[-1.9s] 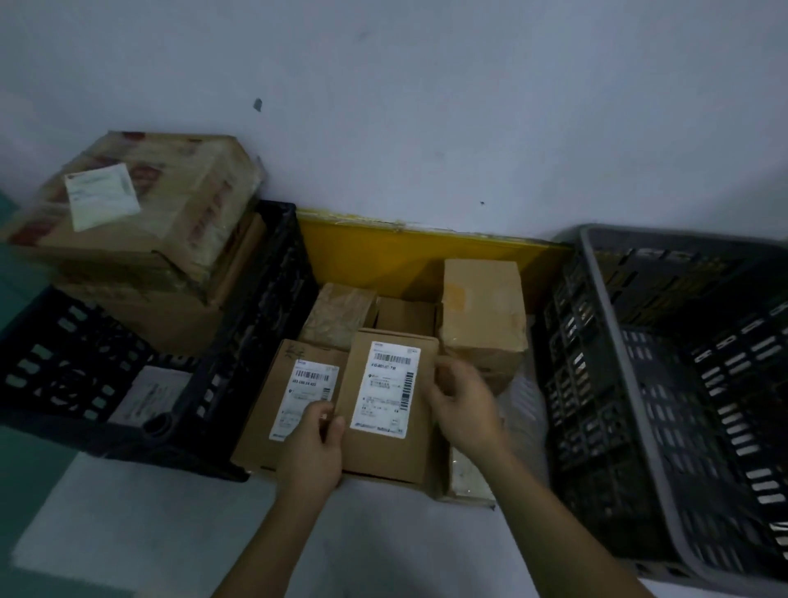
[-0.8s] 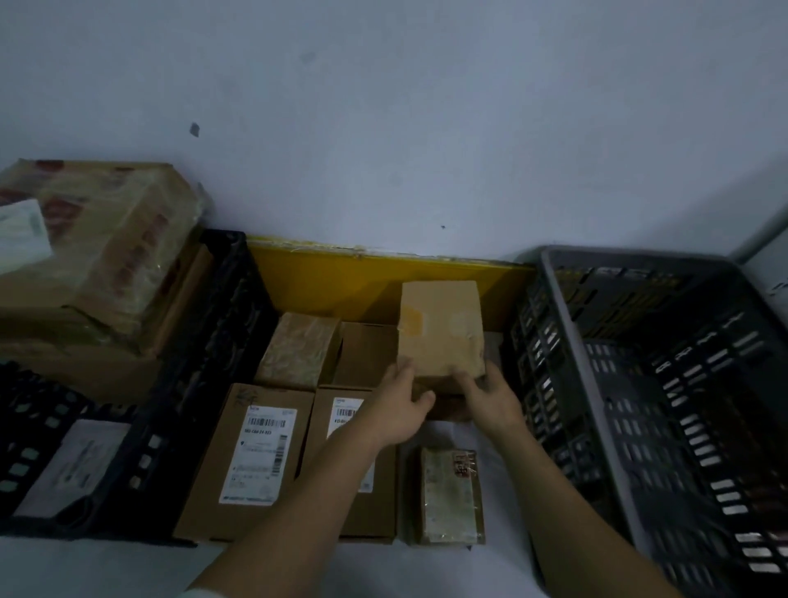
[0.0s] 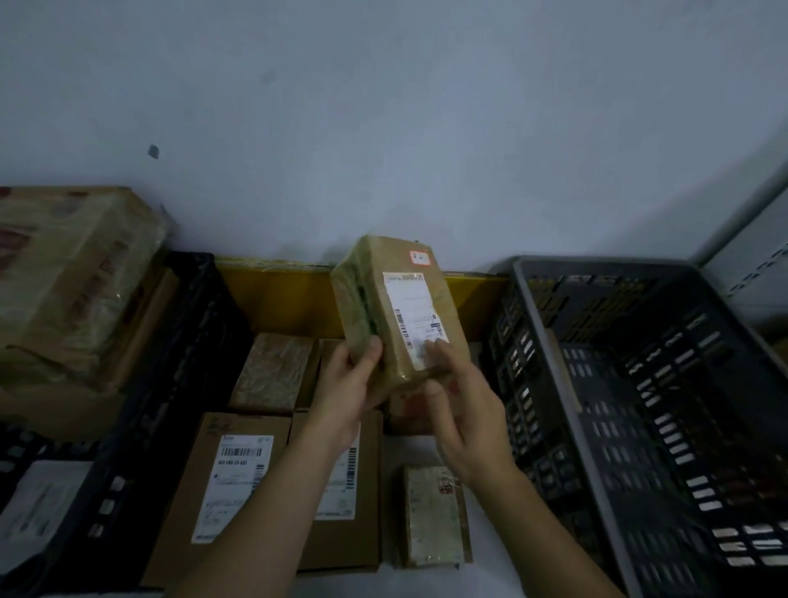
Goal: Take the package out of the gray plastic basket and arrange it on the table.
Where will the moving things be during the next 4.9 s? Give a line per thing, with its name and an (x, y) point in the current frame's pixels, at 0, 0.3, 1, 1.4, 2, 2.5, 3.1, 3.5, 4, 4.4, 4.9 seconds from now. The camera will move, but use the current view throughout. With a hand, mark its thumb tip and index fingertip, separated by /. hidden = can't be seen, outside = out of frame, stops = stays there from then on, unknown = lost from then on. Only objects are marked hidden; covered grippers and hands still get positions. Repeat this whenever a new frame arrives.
taped box with small red-edged sticker: (400, 314) (418, 321) (431, 356) stops
taped box with pale green label: (275, 372) (275, 372) (275, 372) (275, 372) (275, 372) (278, 368) (282, 319) (292, 307) (282, 302) (261, 326) (263, 361)
left hand: (378, 340)/(378, 334) (384, 346)/(374, 333) (405, 389)/(405, 356) (408, 406)/(397, 352) (262, 402)/(246, 382) (264, 396)/(247, 385) (267, 330)/(237, 320) (293, 335)/(290, 304) (280, 343)/(258, 307) (244, 363)/(225, 322) (260, 395)/(253, 361)
right hand: (429, 385)/(436, 346) (443, 369)/(461, 351) (451, 389)/(466, 378) (453, 385)/(477, 364) (327, 390)/(349, 360) (278, 400)/(303, 384) (334, 346)/(331, 334) (311, 307)/(342, 295) (307, 316)/(346, 286) (285, 371)/(299, 318) (288, 397)/(291, 373)

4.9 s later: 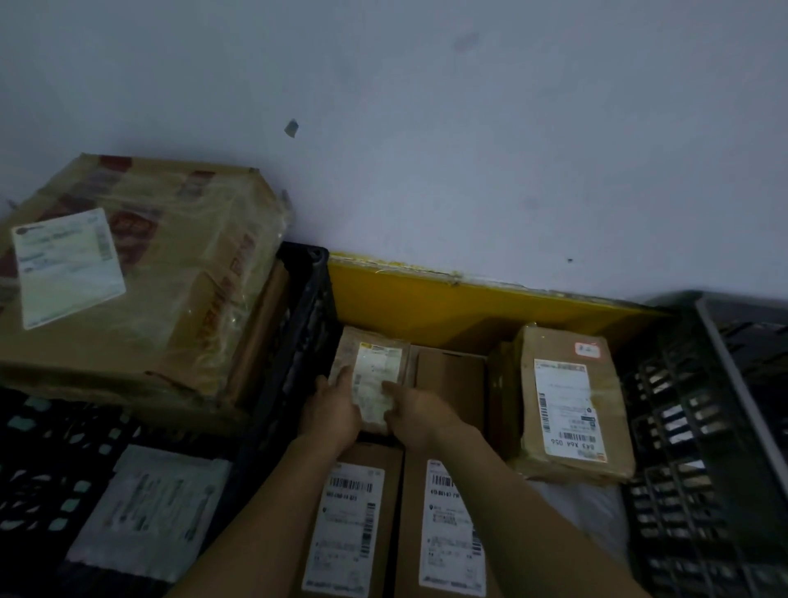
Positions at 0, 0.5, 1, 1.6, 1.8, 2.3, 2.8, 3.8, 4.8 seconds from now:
slim box with red-stamped label: (451, 385) (448, 390) (450, 385) (448, 376) (449, 376) (451, 342) (459, 344) (442, 385) (441, 391)
left hand: (356, 407)/(348, 367) (412, 394)/(406, 352) (431, 401)/(421, 370) (426, 374)/(422, 366) (418, 381)/(428, 366) (435, 334)/(459, 347) (425, 344)/(427, 320) (397, 407)/(385, 387) (491, 406)/(470, 369)
right hand: (387, 414)/(386, 384) (430, 408)/(445, 376) (428, 405)/(459, 377) (470, 357)/(482, 358) (477, 357)/(485, 356) (472, 364)/(485, 331) (463, 380)/(486, 349) (454, 404)/(456, 385) (545, 397)/(570, 362)

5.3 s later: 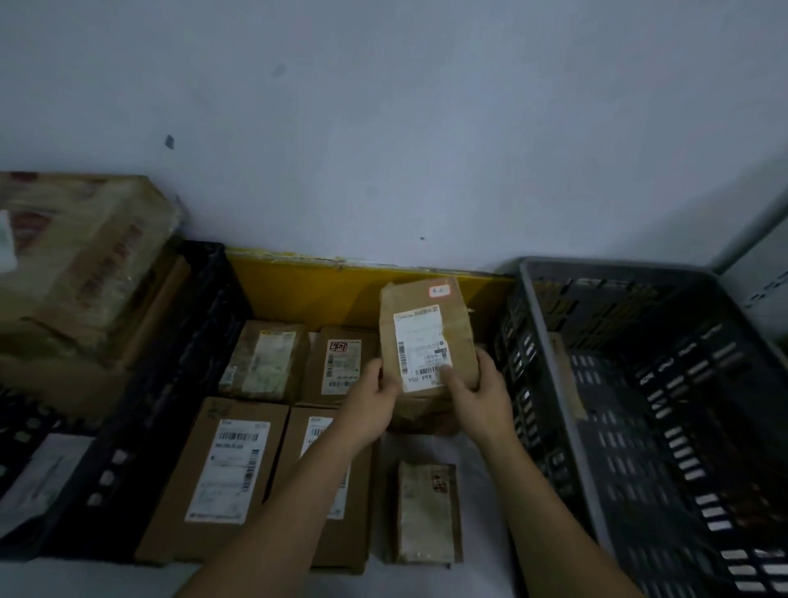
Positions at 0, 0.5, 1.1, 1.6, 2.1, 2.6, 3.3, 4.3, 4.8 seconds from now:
flat brown box with white label: (326, 487) (326, 487) (326, 487) (326, 487) (326, 487) (326, 487) (326, 487) (337, 469) (324, 385)
taped box with small red-edged sticker: (427, 342) (316, 304) outside outside outside (55, 455) (13, 468) stops
left hand: (400, 372)/(399, 362) (239, 290)/(206, 269) outside outside outside outside outside (300, 490)/(296, 475) (264, 408)/(263, 378)
right hand: (441, 367)/(462, 349) (374, 331)/(378, 292) outside outside outside/(47, 411) (62, 513)/(97, 428) (35, 419)/(77, 374) (346, 496)/(374, 450) (371, 413)/(374, 381)

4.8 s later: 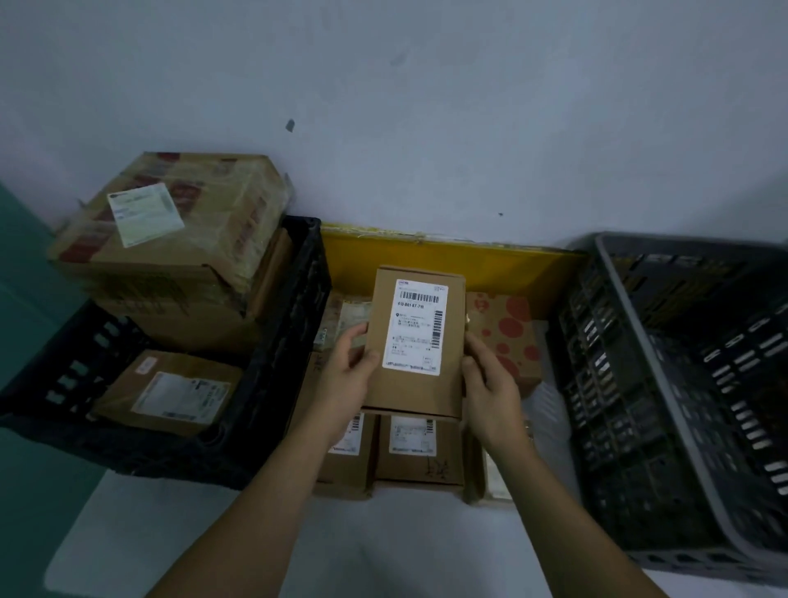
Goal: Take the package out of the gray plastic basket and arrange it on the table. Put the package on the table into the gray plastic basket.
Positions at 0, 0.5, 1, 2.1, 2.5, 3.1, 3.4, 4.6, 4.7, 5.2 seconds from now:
flat brown box with white label: (415, 342) (362, 347) (423, 322) (646, 303) (670, 300) (683, 303) (699, 298) (659, 363) (668, 361) (684, 359)
flat brown box with white label: (419, 446) (417, 424) (500, 354) (696, 358) (668, 363) (669, 368) (724, 379) hidden hidden hidden
left hand: (373, 354)/(370, 330) (322, 353)/(317, 337) (378, 330)/(376, 313) (607, 304)/(593, 286) (634, 297)/(620, 282) (657, 297)/(646, 281) (683, 298)/(658, 277) (665, 329)/(627, 284) (660, 323)/(618, 280) (476, 358)/(435, 316)
right hand: (467, 362)/(467, 336) (434, 447)/(452, 438) (535, 378)/(549, 349) (705, 366)/(705, 363) (694, 379)/(696, 374) (691, 370)/(689, 363) (757, 299)/(744, 290) (668, 370)/(689, 346) (673, 356)/(685, 337) (558, 320)/(562, 284)

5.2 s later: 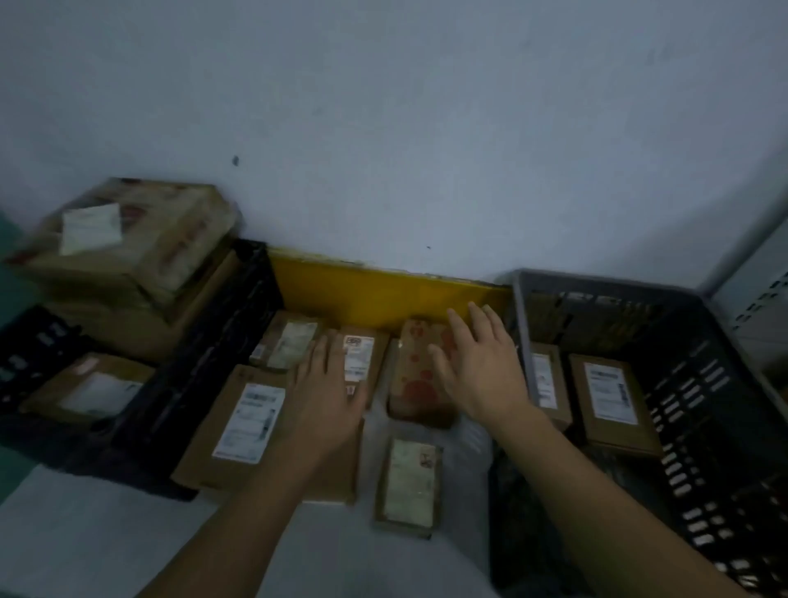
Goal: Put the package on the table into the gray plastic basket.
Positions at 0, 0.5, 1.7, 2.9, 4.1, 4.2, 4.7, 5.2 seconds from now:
slim box with red-stamped label: (358, 359) (358, 359) (359, 366) (371, 317) (642, 392) (640, 397) (606, 397) (638, 429)
flat labeled box with handwriting: (243, 429) (249, 433) (282, 359) (306, 323) (564, 342) (568, 345) (561, 331) (599, 339)
left hand: (365, 378)/(337, 337) (240, 457)/(209, 426) (244, 360)/(238, 349) (265, 323)/(266, 316) (521, 337)/(507, 322) (525, 341)/(511, 326) (525, 330)/(510, 317) (570, 334)/(549, 319)
right hand: (435, 345)/(454, 314) (282, 461)/(311, 429) (353, 397)/(376, 407) (387, 343)/(405, 325) (679, 426)/(694, 419) (671, 431)/(688, 427) (611, 420)/(636, 419) (658, 346)/(624, 361)

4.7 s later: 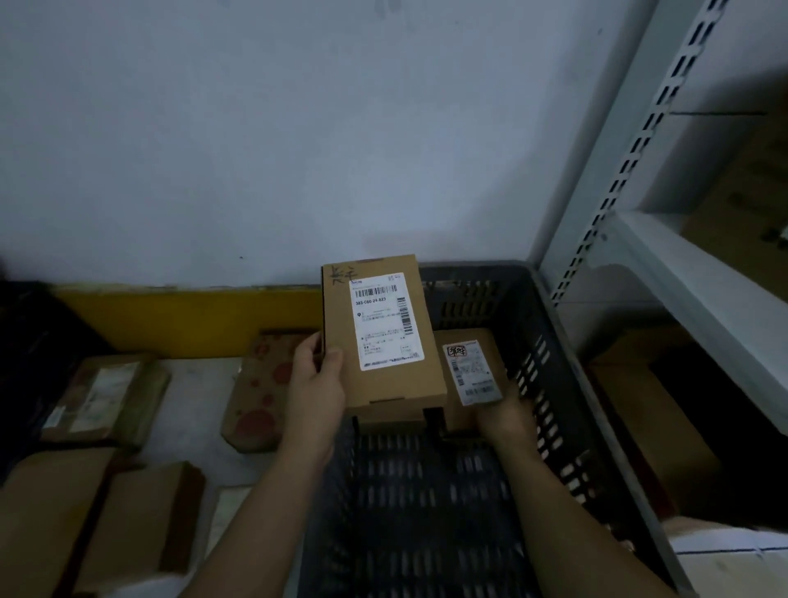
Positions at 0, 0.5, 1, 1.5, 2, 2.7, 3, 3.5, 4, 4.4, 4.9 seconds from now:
taped box with pale green label: (105, 399) (105, 399) (105, 399) (105, 399) (105, 399) (105, 399) (105, 399) (105, 399) (105, 399) (113, 400) (138, 390)
slim box with red-stamped label: (472, 380) (478, 421) (478, 421) hidden hidden hidden hidden hidden hidden hidden hidden
flat labeled box with handwriting: (382, 335) (427, 334) (465, 352) (473, 376) (491, 371) (491, 371) (491, 371) (491, 371) (491, 371) (491, 371) hidden
small shiny parcel with red stamp: (230, 518) (230, 518) (230, 518) (230, 518) (230, 518) (230, 518) (230, 518) (237, 531) (139, 450) (146, 396) (167, 390)
left hand: (330, 346)/(322, 331) (381, 340)/(367, 323) (407, 358)/(391, 328) (381, 394)/(353, 349) (306, 408)/(280, 370) (58, 526)/(46, 492) (70, 504)/(57, 470) (143, 488)/(145, 445) (76, 445)/(76, 423) (96, 425)/(79, 412) (106, 404)/(107, 398)
right hand: (475, 404)/(503, 396) (481, 333)/(461, 350) (492, 360)/(495, 342) (488, 400)/(501, 386) (400, 367)/(420, 354) (166, 482)/(214, 440) (178, 477)/(218, 439) (199, 565)/(284, 516) (129, 490)/(201, 434) (137, 426)/(196, 385) (151, 412)/(211, 385)

